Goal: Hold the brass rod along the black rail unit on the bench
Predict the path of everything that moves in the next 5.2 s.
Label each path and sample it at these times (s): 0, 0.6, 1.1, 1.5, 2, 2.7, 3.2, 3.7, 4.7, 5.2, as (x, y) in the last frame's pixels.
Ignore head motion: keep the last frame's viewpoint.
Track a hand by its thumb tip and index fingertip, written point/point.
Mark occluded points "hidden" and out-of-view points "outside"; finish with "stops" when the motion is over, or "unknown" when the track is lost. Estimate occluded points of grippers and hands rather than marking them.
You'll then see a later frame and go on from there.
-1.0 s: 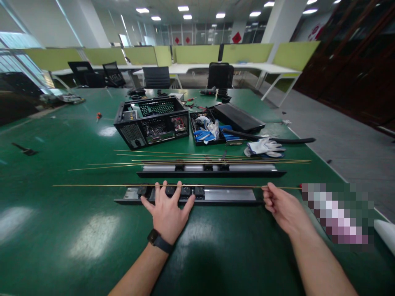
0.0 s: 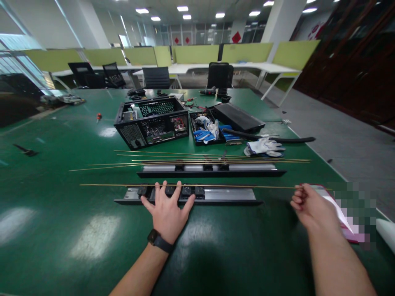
long thin brass rod: (206, 186) (189, 185) (174, 186) (186, 185) (182, 185) (176, 185) (179, 185) hidden (172, 185) (179, 184)
right hand: (298, 183)/(298, 187) (281, 180)/(280, 185) (260, 180)/(261, 187) (275, 179)/(276, 186) unknown

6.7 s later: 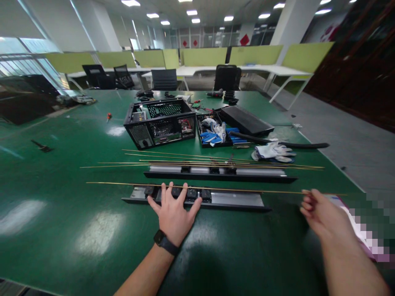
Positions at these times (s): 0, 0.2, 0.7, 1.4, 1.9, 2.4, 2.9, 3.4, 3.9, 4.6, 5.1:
long thin brass rod: (210, 189) (208, 188) (205, 188) (196, 188) (196, 188) (196, 188) (196, 188) (196, 188) (196, 188) (188, 188) (187, 188)
black square socket module: (206, 195) (206, 195) (206, 195) (206, 195) (206, 195) (210, 197) (216, 197) stops
left hand: (195, 198)/(186, 185) (195, 198)/(186, 185) (195, 198)/(186, 185) (195, 199)/(186, 184) (195, 198)/(186, 184) (196, 198)/(187, 185) (196, 198)/(186, 184) (196, 198)/(186, 184) (196, 198)/(186, 184) (194, 199)/(186, 184) (192, 213)/(183, 195)

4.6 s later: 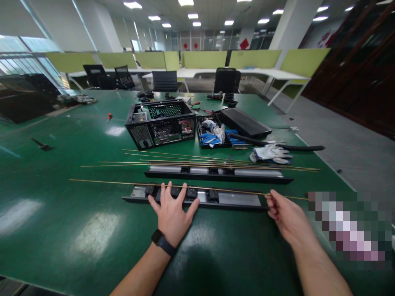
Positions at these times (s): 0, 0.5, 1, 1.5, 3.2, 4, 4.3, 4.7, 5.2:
long thin brass rod: (187, 187) (186, 187) (186, 187) (186, 187) (190, 187) (182, 187) (204, 188) (206, 188) (183, 186)
left hand: (193, 199)/(185, 184) (191, 212)/(183, 195) (199, 221)/(198, 195) (204, 223)/(201, 191) (206, 220)/(200, 190) (207, 219)/(201, 191) unknown
right hand: (268, 189)/(267, 196) (268, 189)/(267, 196) (268, 190)/(267, 197) (267, 190)/(268, 197) (274, 189)/(273, 196) (271, 189)/(272, 195) (295, 190)/(298, 197) (297, 191)/(299, 196) (271, 189)/(273, 196)

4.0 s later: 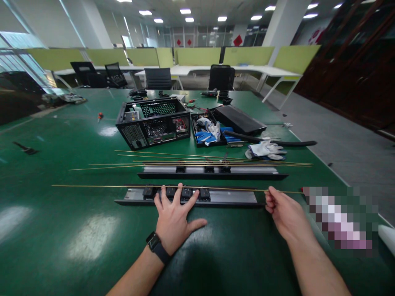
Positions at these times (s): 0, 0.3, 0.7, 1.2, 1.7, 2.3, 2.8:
long thin brass rod: (177, 187) (200, 188) (202, 188) (179, 186) (171, 187) (160, 188) (163, 187)
right hand: (266, 186)/(267, 192) (290, 186)/(293, 193) (292, 187)/(293, 192) (267, 186)/(268, 192) (260, 185)/(261, 193) (258, 185)/(257, 193) (266, 185)/(266, 192)

